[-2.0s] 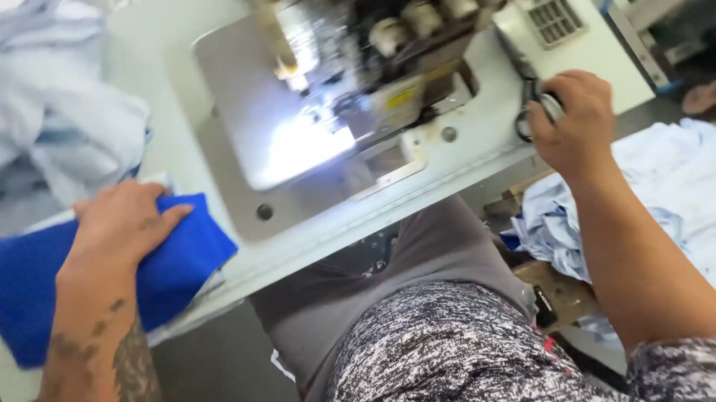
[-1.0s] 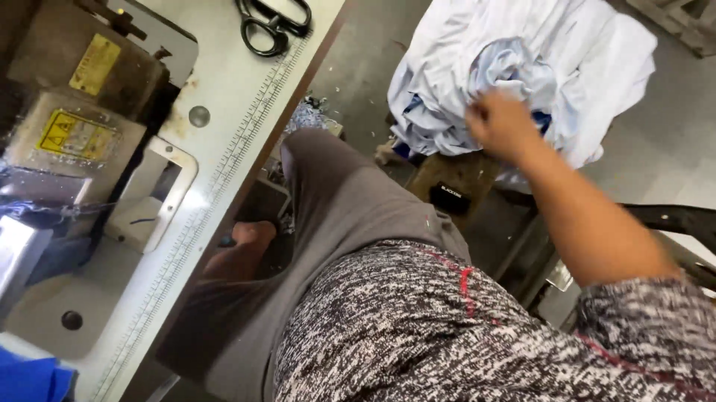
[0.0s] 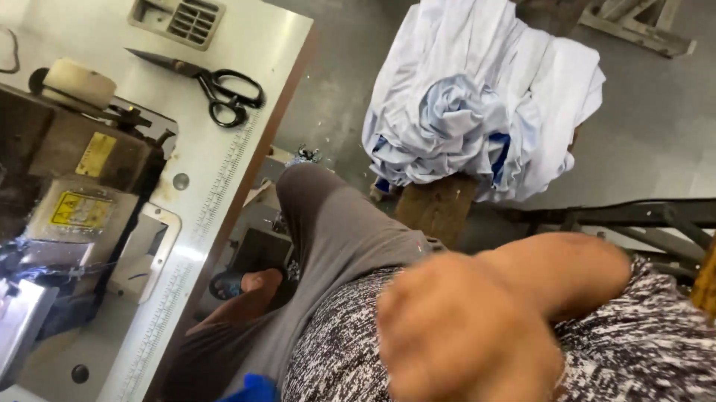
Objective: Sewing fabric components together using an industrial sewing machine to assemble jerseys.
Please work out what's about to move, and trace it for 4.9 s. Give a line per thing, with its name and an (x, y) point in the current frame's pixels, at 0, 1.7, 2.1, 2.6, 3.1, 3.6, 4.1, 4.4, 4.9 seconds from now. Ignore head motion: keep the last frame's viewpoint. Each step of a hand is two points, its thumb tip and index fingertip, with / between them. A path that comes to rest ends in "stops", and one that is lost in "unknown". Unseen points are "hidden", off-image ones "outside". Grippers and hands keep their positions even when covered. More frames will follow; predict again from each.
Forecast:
blue and white fabric piece: (251, 390) (233, 333) (246, 306) (222, 350) (238, 273) (150, 338) (91, 358) (137, 316) (174, 332)
left hand: (214, 341)/(199, 350) (218, 366)/(211, 351) (230, 320)/(230, 301) (207, 350)/(183, 314) (197, 380)/(195, 374) outside outside/(92, 359) (134, 364)/(56, 339) (106, 336)/(136, 321)
right hand: outside/(409, 393) (420, 170)/(414, 148) (441, 212)/(449, 187) (207, 352)/(215, 336) unknown

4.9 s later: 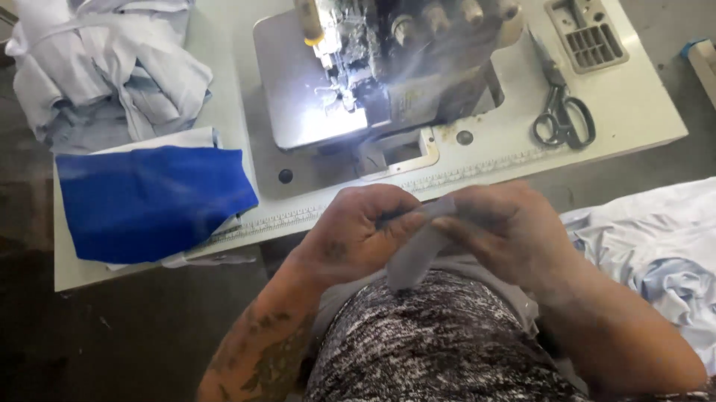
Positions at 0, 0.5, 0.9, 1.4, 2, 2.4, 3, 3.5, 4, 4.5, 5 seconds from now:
blue and white fabric piece: (420, 243) (401, 261) (405, 250) (339, 178) (314, 168) (305, 191) (303, 184) (308, 185) (345, 129) (336, 130) (337, 131)
left hand: (423, 217)/(423, 219) (390, 249)/(391, 246) (385, 268)/(373, 278) (255, 184)/(263, 175) (223, 169)/(224, 160) (216, 178)/(217, 175) (223, 178)/(223, 177) (236, 147)/(230, 148) (328, 123)/(329, 98) (310, 128)/(307, 142) (313, 129)/(311, 140)
right hand: (436, 226)/(436, 219) (416, 230)/(411, 217) (417, 237)/(405, 221) (411, 142)/(425, 149) (395, 140)/(398, 134) (388, 145)/(394, 143) (383, 140)/(390, 141) (373, 130)/(376, 139) (362, 105)/(361, 107) (367, 118)/(363, 116) (374, 118)/(366, 120)

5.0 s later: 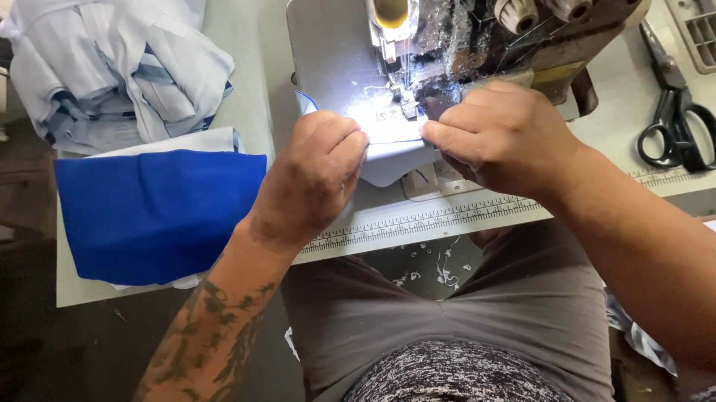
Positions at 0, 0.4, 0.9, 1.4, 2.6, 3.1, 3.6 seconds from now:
black-handled scissors: (673, 98) (673, 98) (673, 98) (673, 98) (673, 98) (630, 166) (582, 242)
blue and white fabric piece: (392, 145) (401, 138) (403, 136) (402, 142) (370, 108) (350, 127) (353, 146)
left hand: (362, 143)/(358, 157) (410, 176)/(402, 138) (397, 167)/(401, 119) (395, 163)/(398, 118) (360, 30)/(357, 22) (325, 88)/(328, 87) (317, 103)/(321, 121)
right hand: (440, 130)/(428, 131) (469, 143)/(440, 124) (459, 153)/(426, 123) (410, 193)/(438, 137) (534, 158)/(532, 147) unknown

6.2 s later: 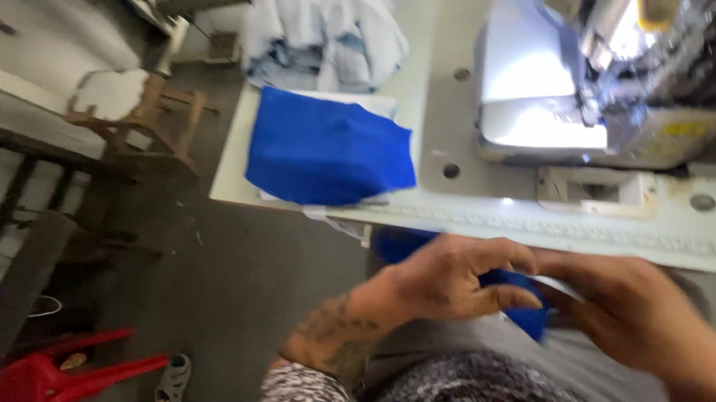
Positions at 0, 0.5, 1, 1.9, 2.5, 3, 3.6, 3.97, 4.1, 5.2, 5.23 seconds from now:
blue and white fabric piece: (520, 304) (619, 338) (611, 226) (714, 279) (708, 274) (614, 234) (588, 143) (562, 157) (545, 168) (571, 129) (570, 130)
left hand: (530, 298)/(538, 280) (510, 304)/(520, 310) (459, 156)/(450, 174) (697, 282)/(695, 257) (667, 269)/(643, 267) (472, 216)/(494, 215) (457, 79)/(443, 67) (449, 106)/(435, 101) (437, 137)/(435, 133) (521, 123)/(534, 113) (522, 123)/(531, 119)

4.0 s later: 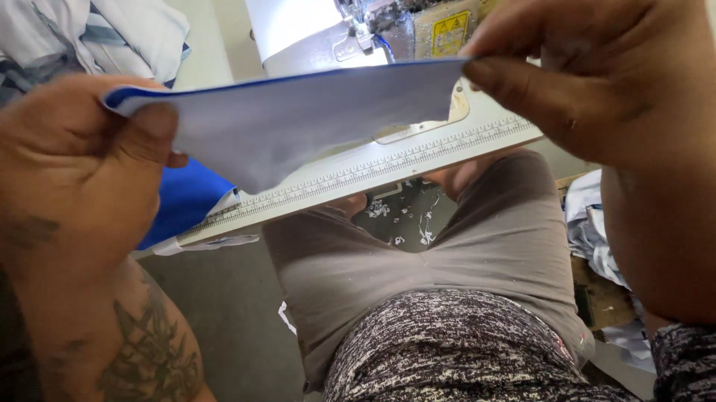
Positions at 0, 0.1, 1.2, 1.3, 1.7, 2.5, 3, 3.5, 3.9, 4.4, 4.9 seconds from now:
blue and white fabric piece: (296, 121) (301, 135) (348, 64) (347, 65) (341, 64) (356, 68) (360, 59) (367, 73) (365, 74) (340, 48) (288, 28)
left hand: (171, 100)/(164, 97) (197, 136)/(197, 132) (313, 77)/(318, 63) (312, 77)/(316, 70) (310, 84)/(316, 91) (366, 107)/(359, 67) (356, 105)/(357, 52) (355, 94)/(355, 51) (357, 100)/(355, 55) (345, 42)/(340, 8) (196, 66)/(197, 79)
right hand: (465, 61)/(476, 65) (445, 97)/(461, 99) (384, 43)/(382, 49) (386, 45)/(383, 53) (391, 62)/(384, 62) (413, 85)/(382, 66) (398, 99)/(389, 54) (368, 120)/(406, 47) (383, 120)/(377, 109) (377, 92)/(369, 66) (433, 107)/(438, 83)

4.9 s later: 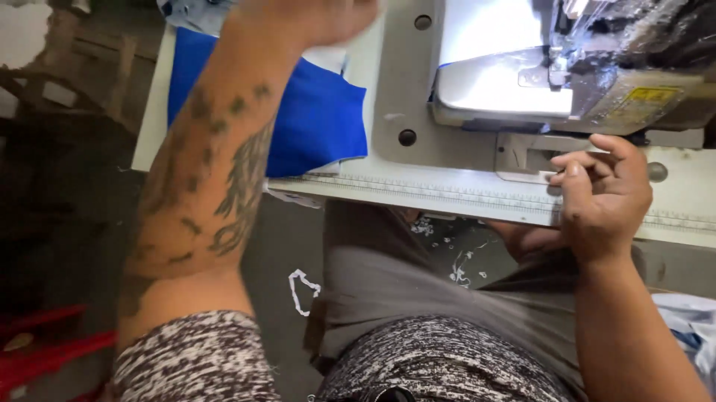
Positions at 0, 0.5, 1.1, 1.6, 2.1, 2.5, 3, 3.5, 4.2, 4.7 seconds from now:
blue and white fabric piece: (300, 117) (259, 109) (313, 135) (551, 269) (508, 253) (616, 243) (632, 261) (623, 267) (574, 161) (574, 154)
left hand: (364, 33)/(358, 45) (360, 84)/(340, 84) (413, 181)/(391, 182) (423, 251)/(433, 250) (396, 167)/(392, 169) (584, 263)/(621, 259) (623, 266)/(639, 245) (605, 261)/(589, 258) (390, 108)/(394, 93) (377, 102)/(373, 97)
right hand: (573, 164)/(592, 142) (571, 164)/(580, 145) (449, 206)/(463, 165) unknown

